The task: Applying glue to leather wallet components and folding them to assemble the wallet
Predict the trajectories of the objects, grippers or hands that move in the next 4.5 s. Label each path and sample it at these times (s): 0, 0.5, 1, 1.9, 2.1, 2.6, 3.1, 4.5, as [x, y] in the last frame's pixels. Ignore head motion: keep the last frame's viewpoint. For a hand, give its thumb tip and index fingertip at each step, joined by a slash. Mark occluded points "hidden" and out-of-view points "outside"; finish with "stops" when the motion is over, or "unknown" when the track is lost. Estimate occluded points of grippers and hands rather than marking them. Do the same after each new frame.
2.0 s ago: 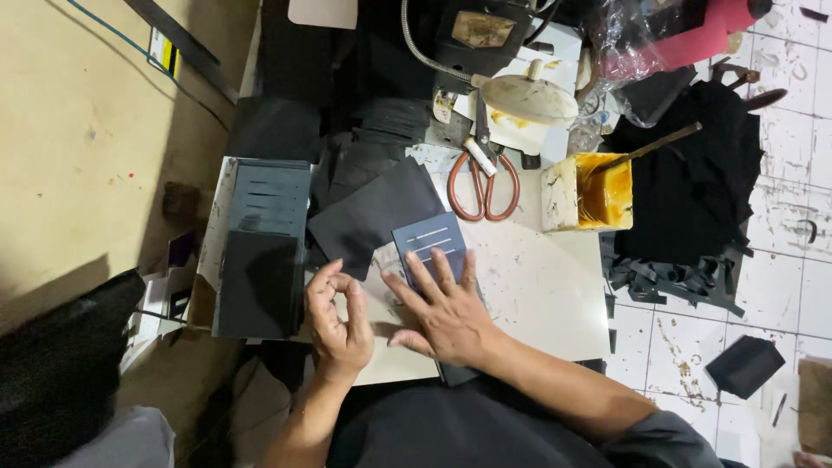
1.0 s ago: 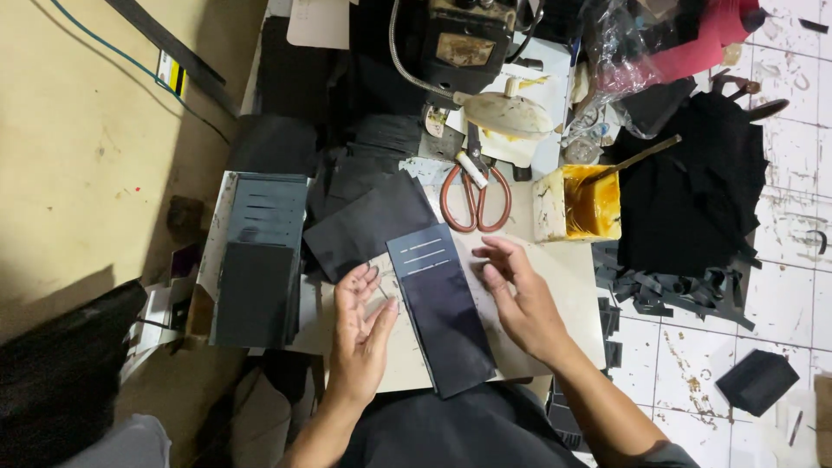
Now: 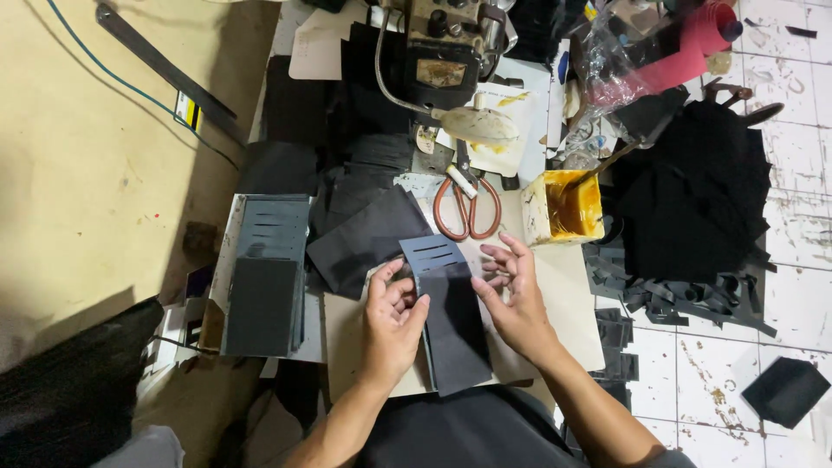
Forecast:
blue slotted wallet panel with black lining: [446, 313] [438, 324] [402, 340] [412, 304] [409, 303] stops
small white glue applicator: [462, 182] [457, 187] [490, 210] [555, 208] [569, 210] [465, 265] [452, 268] [466, 306]
left hand: [429, 300]/[401, 261] [426, 306]/[404, 268] [404, 331]/[415, 303] [426, 305]/[422, 266] stops
right hand: [471, 281]/[501, 232] [466, 229]/[468, 200] [498, 214]/[495, 211] [567, 201]/[564, 193] [582, 200]/[576, 189] [465, 263]/[459, 249] [449, 263]/[446, 250] [474, 305]/[463, 296]

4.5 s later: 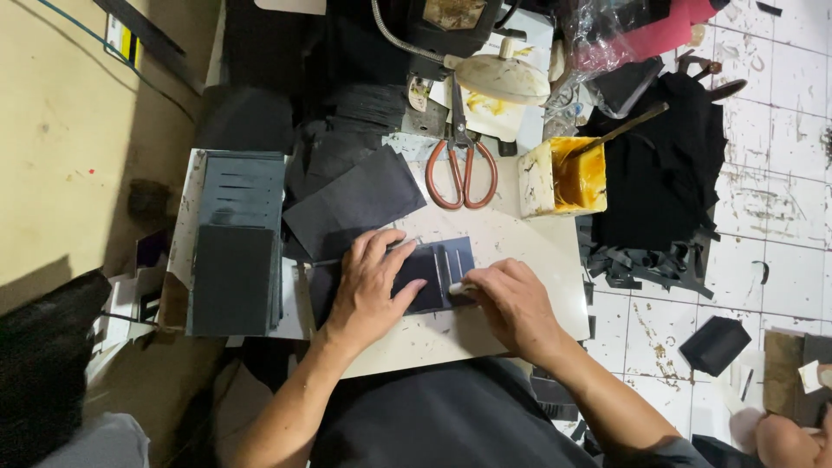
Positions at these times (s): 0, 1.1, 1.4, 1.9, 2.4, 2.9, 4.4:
blue slotted wallet panel with black lining: [393, 281] [393, 281] [393, 278] [391, 277] [391, 277] [413, 295] [416, 281]
small white glue applicator: [462, 287] [458, 309] [454, 285] [470, 287] [484, 317] [606, 208] [448, 226]
left hand: [424, 283]/[415, 245] [423, 281]/[415, 244] [424, 281]/[416, 243] [421, 280]/[413, 243] [422, 280]/[413, 243] [403, 283]/[389, 237] [430, 298]/[422, 267]
right hand: [473, 288]/[461, 278] [462, 305]/[453, 296] [462, 288]/[447, 277] [476, 286]/[471, 279] [487, 315]/[476, 306] [619, 220]/[625, 205] [457, 225]/[450, 211]

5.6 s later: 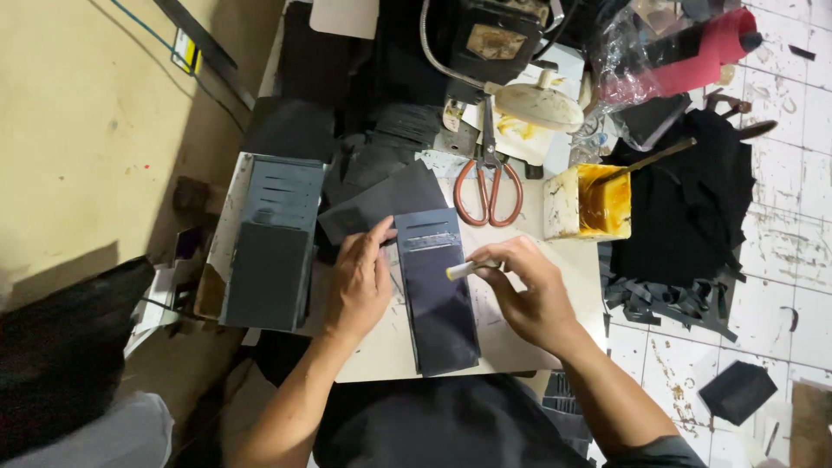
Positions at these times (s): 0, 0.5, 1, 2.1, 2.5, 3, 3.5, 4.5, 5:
small white glue applicator: [463, 269] [412, 252] [422, 297] [474, 172] [478, 182] stops
left hand: [381, 252]/[392, 216] [384, 253]/[397, 214] [384, 253]/[394, 211] [445, 359]/[453, 340] [449, 357]/[456, 333] [441, 314]/[448, 301] [427, 277]/[416, 287] [421, 275]/[409, 287] [420, 274]/[407, 287]
right hand: [476, 267]/[470, 258] [418, 248]/[414, 242] [425, 293]/[423, 289] [476, 215]/[470, 182] [505, 288]/[501, 252] [479, 308]/[497, 251] [467, 266]/[490, 219] [463, 260]/[478, 215] [465, 261]/[478, 216]

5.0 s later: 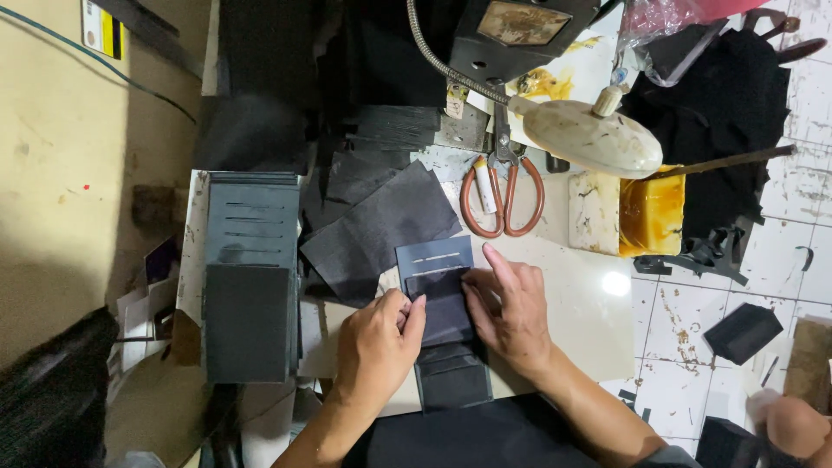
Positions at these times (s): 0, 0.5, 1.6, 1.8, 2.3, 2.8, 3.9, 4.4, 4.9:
blue slotted wallet panel with black lining: [443, 322] [448, 327] [446, 336] [445, 338] [443, 328] [446, 336] [453, 347] [446, 363] [456, 358]
left hand: [420, 304]/[405, 320] [452, 341]/[426, 290] [467, 330]/[457, 285] [439, 329]/[427, 285] [391, 302]/[407, 287] [455, 321]/[446, 280] [318, 383]/[316, 340] [388, 356]/[381, 306] [445, 342]/[438, 316]
right hand: [470, 286]/[488, 244] [471, 289]/[490, 245] [465, 274]/[507, 223] [469, 274]/[505, 224] [404, 283]/[400, 240] [453, 275]/[472, 227] [369, 349]/[364, 267] [399, 345]/[396, 261] [576, 340]/[544, 243]

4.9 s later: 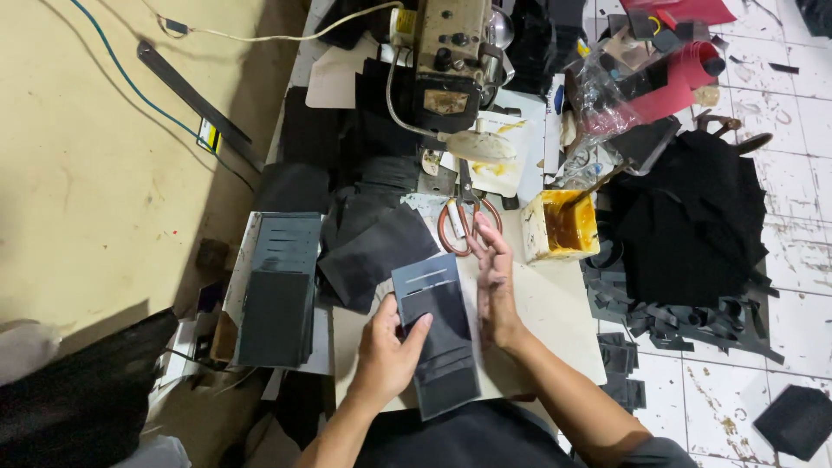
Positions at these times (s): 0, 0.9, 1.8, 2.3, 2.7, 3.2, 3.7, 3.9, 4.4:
blue slotted wallet panel with black lining: [435, 337] [412, 316] [409, 314] [414, 310] [407, 320] stops
small white glue applicator: [456, 221] [456, 221] [456, 221] [456, 221] [450, 203] [457, 199] [566, 212] [556, 208] [571, 215]
left hand: [425, 322]/[419, 303] [438, 319]/[429, 280] [447, 310]/[425, 279] [447, 305]/[429, 279] [438, 308]/[422, 284] [430, 305]/[424, 286] [419, 297]/[424, 281] stops
right hand: [501, 276]/[479, 223] [507, 259]/[490, 250] [466, 328]/[461, 298] [495, 317]/[494, 301] [453, 238]/[451, 211] [464, 223]/[455, 193] [574, 220]/[572, 205] [560, 214]/[559, 202] [582, 215]/[572, 201]

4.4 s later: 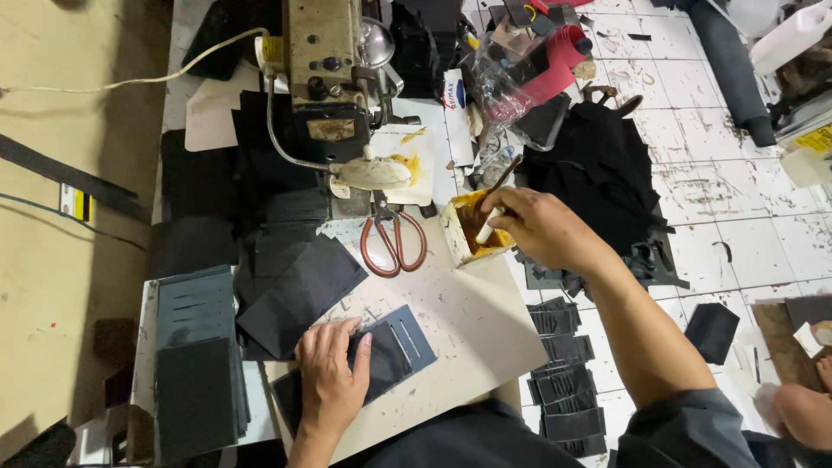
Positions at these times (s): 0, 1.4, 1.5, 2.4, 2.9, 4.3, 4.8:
blue slotted wallet panel with black lining: [355, 369] [345, 357] [344, 358] [343, 358] [345, 356] [383, 359] [392, 354]
small white glue applicator: [489, 226] [377, 314] [380, 324] [385, 342] [374, 314] [487, 229] [501, 231]
left hand: [368, 339]/[360, 320] [368, 335]/[353, 314] [368, 334]/[353, 315] [369, 336]/[353, 316] [369, 336]/[353, 317] [364, 354]/[345, 315] [350, 329]/[319, 289]
right hand: [500, 223]/[488, 211] [383, 306]/[368, 301] [389, 317]/[373, 314] [392, 336]/[377, 333] [383, 307]/[368, 303] [496, 230]/[490, 219] [509, 220]/[503, 210]

